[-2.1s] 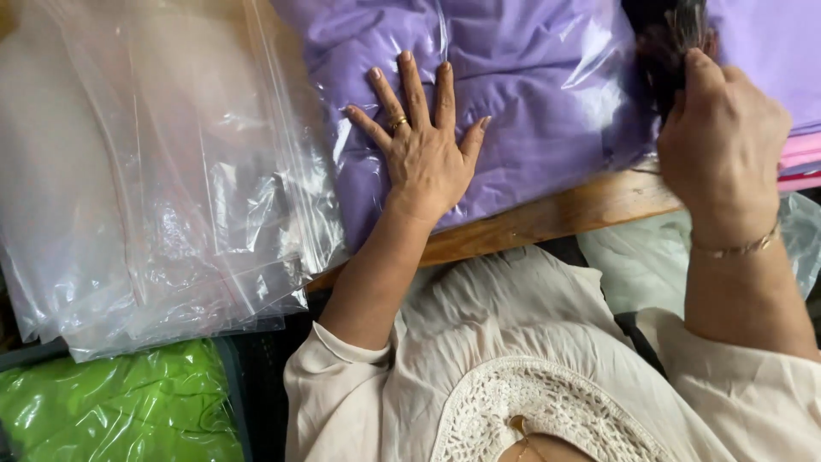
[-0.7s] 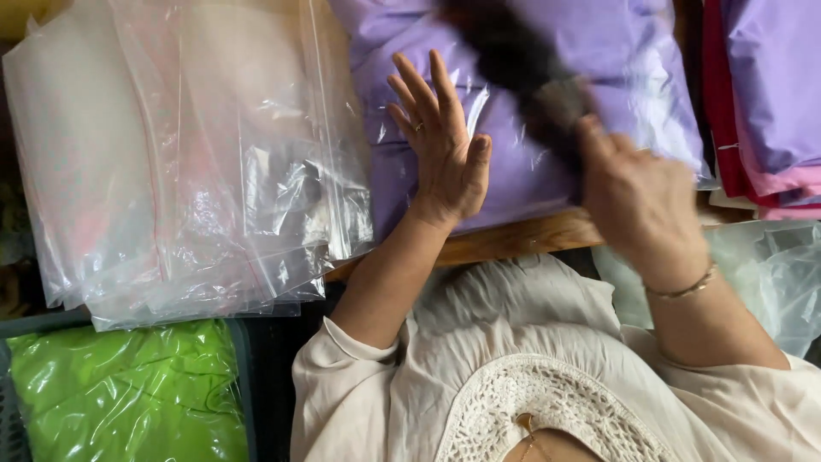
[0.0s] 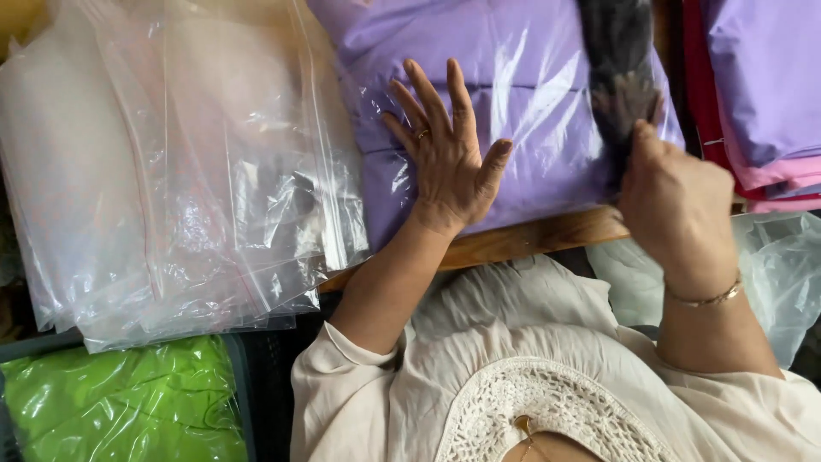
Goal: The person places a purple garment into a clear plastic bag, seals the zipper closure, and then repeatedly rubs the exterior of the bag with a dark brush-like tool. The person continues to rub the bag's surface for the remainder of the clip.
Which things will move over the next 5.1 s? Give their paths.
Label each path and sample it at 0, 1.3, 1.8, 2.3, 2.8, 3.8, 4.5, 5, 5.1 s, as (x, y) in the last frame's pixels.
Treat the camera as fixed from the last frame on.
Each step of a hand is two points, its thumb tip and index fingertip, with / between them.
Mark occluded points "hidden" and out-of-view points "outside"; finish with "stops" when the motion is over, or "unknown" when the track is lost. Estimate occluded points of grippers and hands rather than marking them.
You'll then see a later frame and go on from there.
purple garment in clear zip bag: (494, 96) (500, 100) (499, 102) (496, 107) (493, 103) (509, 112) (523, 107) (518, 43) (530, 82)
dark feather duster: (622, 71) (519, 100) (662, 88) (624, 71) (638, 75) (631, 40) (682, 55) (765, 71) (780, 74)
left hand: (507, 147)/(447, 64) (515, 143)/(457, 66) (517, 137)/(469, 77) (524, 141)/(473, 77) (524, 141)/(473, 78) (456, 111)/(425, 73) (407, 68)/(364, 47) (377, 156)/(383, 166) (351, 188)/(360, 179)
right hand: (644, 159)/(640, 140) (583, 191)/(576, 126) (658, 183)/(672, 141) (640, 135)/(648, 98) (645, 153)/(655, 118) (686, 91)/(685, 56) (693, 1)/(707, 20) unknown

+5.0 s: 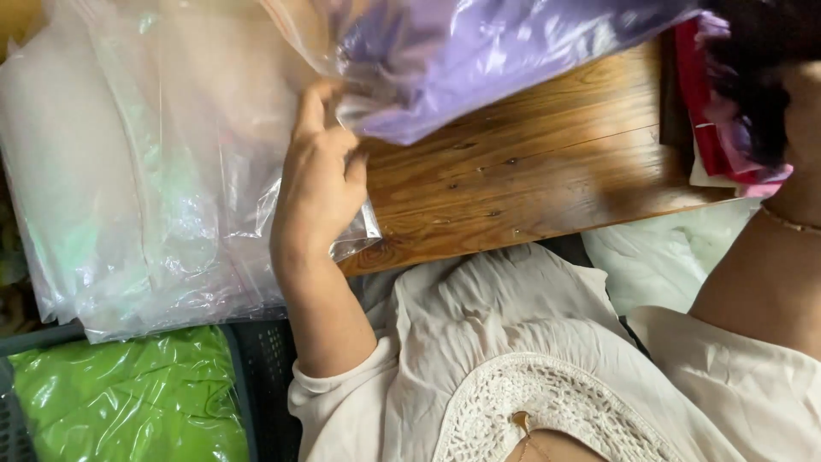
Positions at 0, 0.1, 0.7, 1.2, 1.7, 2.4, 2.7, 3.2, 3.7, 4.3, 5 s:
purple garment in clear zip bag: (494, 32) (508, 71) (504, 55) (497, 65) (513, 91) (517, 80) (518, 86) (505, 91) (453, 110) (421, 115) (421, 111)
dark feather duster: (750, 54) (765, 57) (615, 31) (637, 24) (653, 35) (659, 29) (603, 38) (658, 45) (632, 45) (558, 64) (581, 38)
left hand: (358, 148)/(364, 158) (334, 181)/(344, 173) (517, 165)/(471, 65) (478, 158)/(518, 114) (456, 147)/(413, 96) (492, 119)/(415, 61) (523, 144)/(456, 69) (546, 139)/(497, 74) (453, 94)/(468, 109) (495, 114)/(449, 57) (501, 119)/(458, 64)

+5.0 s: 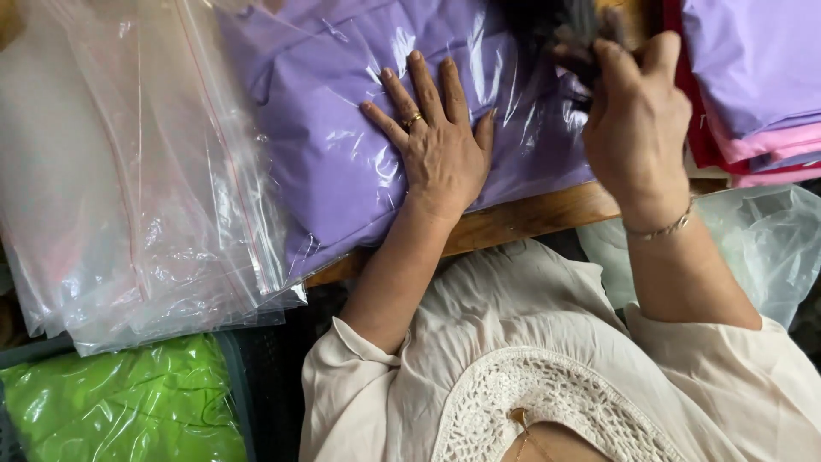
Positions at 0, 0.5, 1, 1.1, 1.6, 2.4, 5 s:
purple garment in clear zip bag: (410, 109) (409, 111) (445, 122) (461, 120) (460, 122) (454, 120) (495, 131)
dark feather duster: (571, 32) (562, 54) (563, 58) (479, 108) (549, 63) (591, 73) hidden
left hand: (492, 115)/(447, 60) (518, 119)/(458, 65) (502, 138)/(458, 70) (482, 146)/(445, 82) (478, 135)/(455, 93) (488, 112)/(509, 96) (496, 165)/(499, 185)
right hand: (607, 85)/(594, 49) (595, 112)/(606, 101) (616, 138)/(602, 109) (568, 170)/(542, 142) (614, 155)/(592, 117) (615, 148)/(637, 140) unknown

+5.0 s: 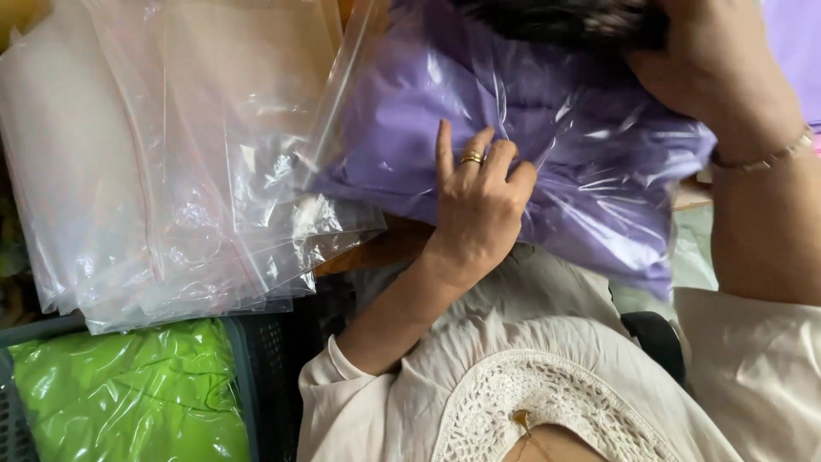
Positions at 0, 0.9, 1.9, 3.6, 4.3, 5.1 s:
purple garment in clear zip bag: (513, 128) (541, 115) (525, 109) (525, 104) (524, 111) (500, 76)
dark feather duster: hidden (497, 114) (590, 60) (664, 22) (595, 66) (577, 65)
left hand: (512, 162)/(515, 183) (562, 217)/(529, 137) (492, 133)/(468, 64) (533, 127)/(481, 61) (458, 127)/(438, 89) (483, 106)/(447, 54)

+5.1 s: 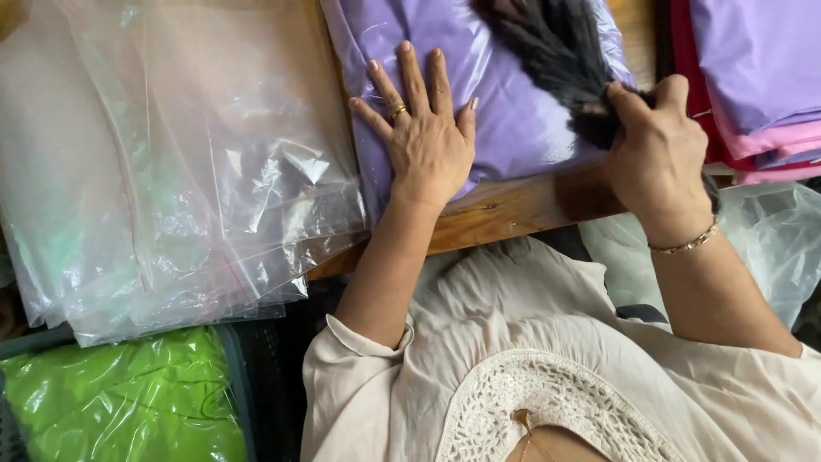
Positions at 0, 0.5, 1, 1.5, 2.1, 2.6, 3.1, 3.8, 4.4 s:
purple garment in clear zip bag: (488, 71) (485, 64) (483, 79) (490, 65) (491, 73) (492, 72) (495, 126) (500, 123) (503, 121)
dark feather duster: (564, 58) (589, 24) (501, 20) (475, 121) (485, 88) (567, 37) (540, 51) (476, 47) (447, 51)
left hand: (471, 102)/(433, 50) (477, 104)/(436, 53) (484, 106)/(401, 59) (463, 110)/(396, 44) (506, 131)/(444, 71) (502, 135)/(474, 81) (471, 85)/(452, 37) (493, 77)/(464, 41) (503, 86)/(472, 26)
right hand: (630, 121)/(613, 84) (651, 72)/(646, 56) (544, 42)/(557, 42) (545, 152)/(530, 126) (577, 129)/(562, 97) (623, 90)/(638, 79) (626, 89)/(610, 58) (572, 98)/(537, 64) (543, 83)/(522, 67)

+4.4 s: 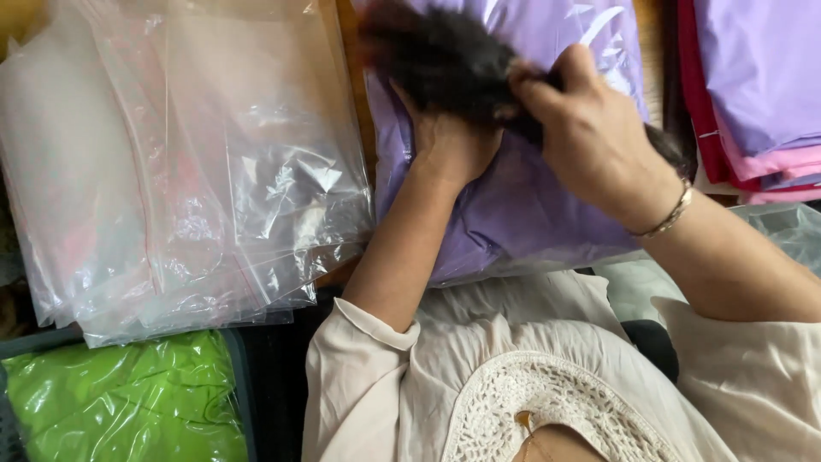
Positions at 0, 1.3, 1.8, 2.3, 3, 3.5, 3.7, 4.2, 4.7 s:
purple garment in clear zip bag: (513, 135) (517, 133) (519, 138) (521, 129) (533, 125) (493, 131) (487, 127) (488, 119) (492, 118)
dark feather duster: (462, 67) (451, 49) (566, 37) (628, 43) (603, 35) (525, 32) (513, 82) (553, 80) (581, 73)
left hand: (514, 101)/(485, 43) (515, 93)/(497, 55) (517, 92)/(488, 62) (500, 68)/(460, 29) (487, 104)/(436, 43) (494, 153)/(467, 114) (500, 76)/(460, 19) (505, 98)/(461, 46) (419, 89)/(421, 83)
right hand: (554, 100)/(534, 84) (505, 57)/(511, 50) (617, 76)/(622, 69) (677, 106)/(680, 94) (668, 79)/(670, 26) (543, 51)/(558, 33) (578, 116)/(546, 73) (642, 131)/(621, 88) (618, 121)/(642, 78)

